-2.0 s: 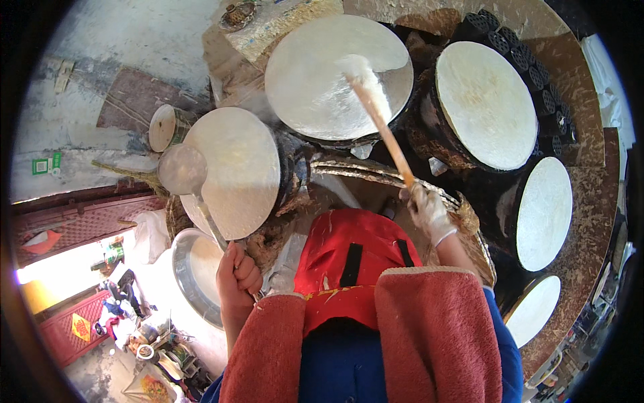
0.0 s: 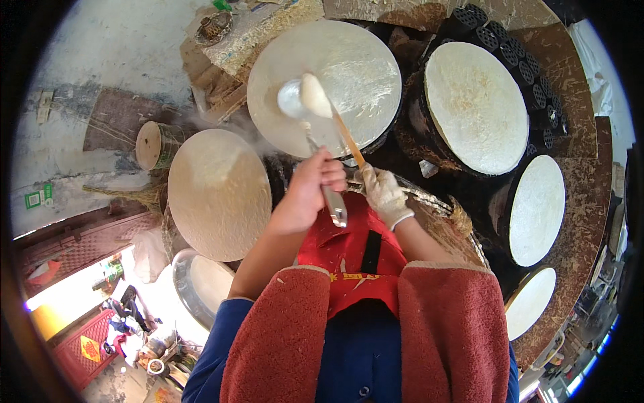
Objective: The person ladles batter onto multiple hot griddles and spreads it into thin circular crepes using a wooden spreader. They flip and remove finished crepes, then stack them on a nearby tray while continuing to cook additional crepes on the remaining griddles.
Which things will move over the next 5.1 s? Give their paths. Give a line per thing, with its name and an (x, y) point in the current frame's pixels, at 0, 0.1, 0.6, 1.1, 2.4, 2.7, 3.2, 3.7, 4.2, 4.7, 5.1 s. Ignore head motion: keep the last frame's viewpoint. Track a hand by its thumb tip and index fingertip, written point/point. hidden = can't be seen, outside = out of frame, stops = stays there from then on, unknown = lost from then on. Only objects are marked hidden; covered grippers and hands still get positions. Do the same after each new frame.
metal ladle: (313, 146) (299, 150) (320, 204) (346, 172) (467, 362) (459, 373) (449, 329) (235, 312) (249, 299) (185, 350) (187, 365)
wooden spreader stick: (342, 129) (375, 111) (431, 112) (420, 74) outside outside outside (254, 288) (248, 303) (198, 333) (197, 337)
thin round crepe: (476, 107) (476, 107) (476, 107) (484, 106) outside outside outside stops
left hand: (327, 149)/(324, 161) (292, 161)/(287, 175) (308, 229)/(307, 249) (329, 198)/(325, 214) (460, 363)/(453, 372) (455, 375)/(448, 383) (427, 337)/(419, 348) (247, 318)/(250, 329) (255, 298)/(254, 306) (187, 350)/(193, 359) (193, 367)/(200, 376)
right hand: (368, 171)/(365, 182) (394, 158)/(391, 166) (445, 180)/(452, 174) (466, 134)/(469, 132) outside outside outside (301, 316)/(303, 307) (275, 320)/(278, 312) (239, 348)/(241, 344) (251, 344)/(236, 337)

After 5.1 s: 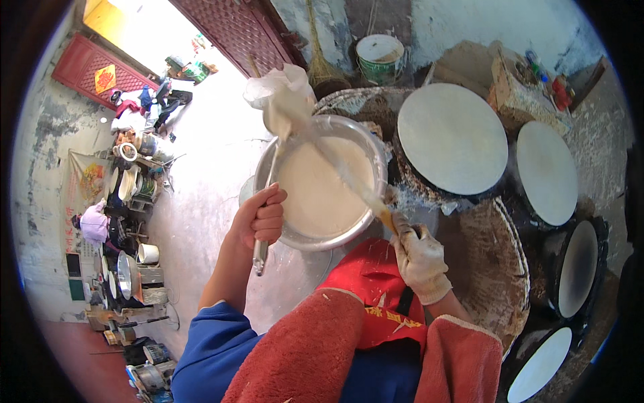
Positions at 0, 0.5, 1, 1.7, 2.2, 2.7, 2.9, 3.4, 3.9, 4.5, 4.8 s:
metal ladle: (274, 173) (330, 225) (555, 260) (584, 270) (620, 208) (613, 188) (607, 198) (600, 196) (596, 200) (586, 211) (585, 217)
wooden spreader stick: (344, 173) (445, 207) (537, 330) (565, 307) (578, 300) (583, 302) (590, 281) (588, 266) (586, 261) (580, 263) (584, 251)
left hand: (272, 184)/(264, 201) (328, 236)/(319, 247) (543, 267)/(536, 272) (576, 274)/(573, 271) (612, 213)/(611, 215) (606, 195)/(604, 196) (602, 201)/(601, 203) (595, 204)/(595, 210) (592, 208)/(592, 215) (580, 224)/(582, 233) (579, 230)/(580, 240)
right hand: (400, 242)/(403, 221) (446, 294)/(447, 280) (499, 347)/(505, 343) (547, 310)/(544, 308) (564, 297)/(561, 297) (569, 302)/(565, 303) (575, 291)/(571, 290) (572, 293)/(570, 291) (575, 296)/(573, 294) (576, 302)/(575, 296) (578, 290)/(576, 286)

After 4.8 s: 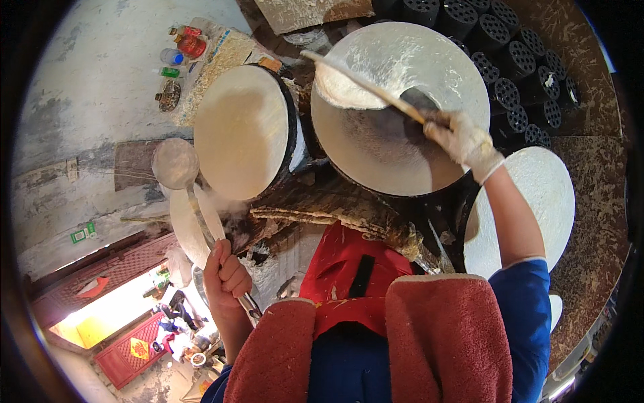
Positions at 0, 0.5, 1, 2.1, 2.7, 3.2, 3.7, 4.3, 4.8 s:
metal ladle: (202, 226) (197, 209) (167, 222) (177, 204) (205, 220) (238, 240) (250, 222) (298, 169) (338, 155)
wooden spreader stick: (367, 88) (372, 194) (343, 127) (354, 154) (399, 190) (434, 189) (465, 172) (434, 153) (412, 140)
left hand: (216, 241)/(219, 258) (205, 225)/(203, 240) (175, 236)/(175, 249) (185, 220)/(183, 234) (213, 237)/(209, 252) (247, 255)/(244, 276) (258, 242)/(254, 262) (303, 184)/(290, 200) (346, 165)/(341, 176)
right hand: (433, 128)/(433, 118) (391, 265)/(390, 263) (324, 181)/(321, 182) (343, 214)/(337, 216) (394, 253)/(380, 255) (432, 255)/(422, 260) (439, 234)/(432, 231) (416, 218)/(413, 216) (411, 209)/(408, 211)

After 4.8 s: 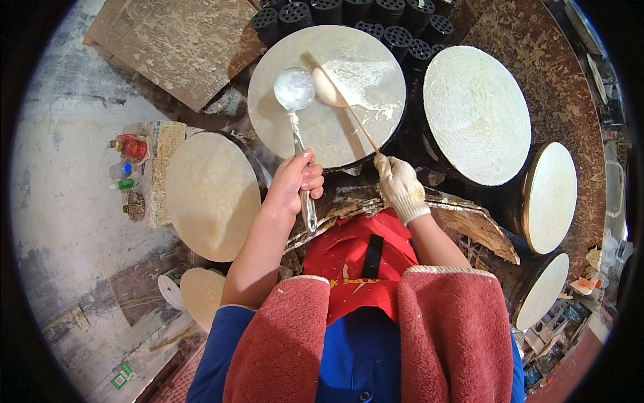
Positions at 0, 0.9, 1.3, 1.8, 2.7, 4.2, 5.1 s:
metal ladle: (299, 146) (262, 140) (241, 156) (317, 174) (380, 236) (517, 323) (321, 358)
wooden spreader stick: (348, 108) (326, 134) (405, 142) (494, 136) (418, 142) outside (377, 308)
thin round crepe: (476, 115) (476, 115) (476, 115) (476, 115) (483, 114) (488, 366) hidden
left hand: (310, 151)/(311, 161) (253, 152)/(250, 171) (231, 204)/(232, 230) (302, 199)/(300, 217) (372, 262)/(373, 281) (509, 331)/(504, 342) (333, 362)/(341, 370)
right hand: (383, 157)/(384, 165) (374, 179)/(375, 180) (410, 194)/(412, 196) (464, 189)/(464, 186) (478, 170)/(477, 165) (460, 393)/(460, 390) (424, 341)/(424, 334)

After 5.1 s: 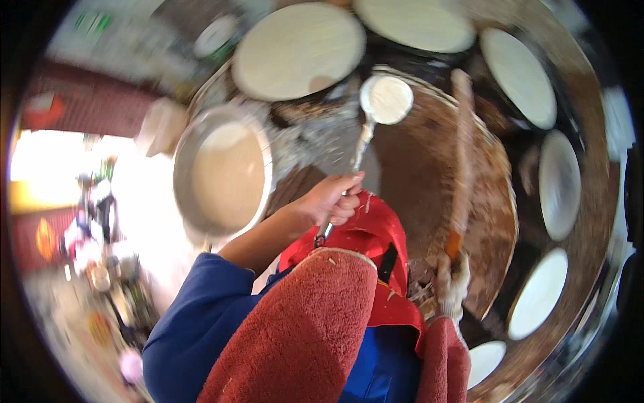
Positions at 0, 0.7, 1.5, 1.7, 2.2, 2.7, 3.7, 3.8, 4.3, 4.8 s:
metal ladle: (360, 153) (248, 194) (94, 191) (157, 219) (367, 174) (580, 215) (598, 132) (595, 118) (576, 92) (564, 95)
wooden spreader stick: (461, 169) (259, 185) (120, 125) (212, 185) (485, 160) (535, 288) (576, 196) (567, 220) (571, 208) (574, 190)
left hand: (358, 175)/(348, 195) (253, 192)/(247, 203) (108, 201)/(113, 216) (162, 226)/(162, 242) (351, 193)/(335, 207) (574, 216)/(572, 215) (592, 135)/(593, 136) (589, 122)/(589, 123) (569, 103)/(568, 106) (557, 102)/(562, 111)
right hand: (445, 258)/(449, 252) (286, 204)/(295, 200) (196, 154)/(177, 135) (287, 188)/(278, 176) (455, 240)/(459, 227) (502, 292)/(504, 291) (561, 202)/(556, 202) (552, 217)/(547, 217) (557, 219)/(552, 221) (563, 219)/(559, 217)

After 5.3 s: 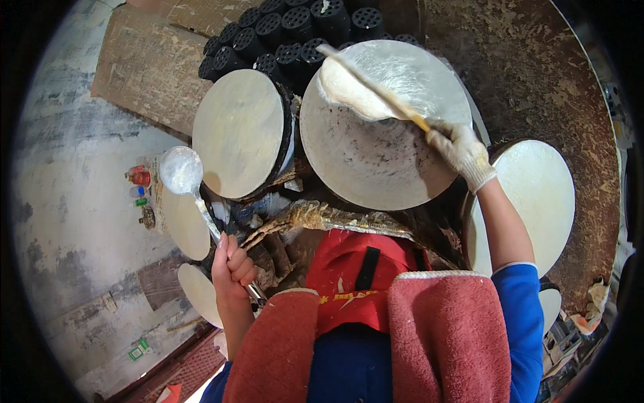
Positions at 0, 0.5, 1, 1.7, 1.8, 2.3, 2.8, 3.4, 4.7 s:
metal ladle: (208, 221) (216, 244) (206, 232) (176, 244) (176, 243) (180, 238) (202, 239) (233, 247) (346, 205)
wooden spreader stick: (377, 90) (365, 94) (365, 210) (368, 179) (317, 154) (382, 188) (397, 192) (432, 196) (465, 165)
left hand: (220, 235)/(227, 254) (230, 261)/(237, 279) (215, 247)/(218, 264) (187, 256)/(189, 270) (187, 256)/(188, 269) (189, 250)/(190, 265) (211, 254)/(212, 270) (243, 263)/(243, 282) (347, 216)/(344, 232)
right hand: (435, 136)/(436, 127) (424, 138)/(422, 133) (390, 275)/(392, 267) (337, 217)/(329, 214) (318, 206)/(310, 206) (359, 223)/(342, 221) (391, 244)/(376, 247) (426, 259)/(410, 263) (447, 227)/(444, 224)

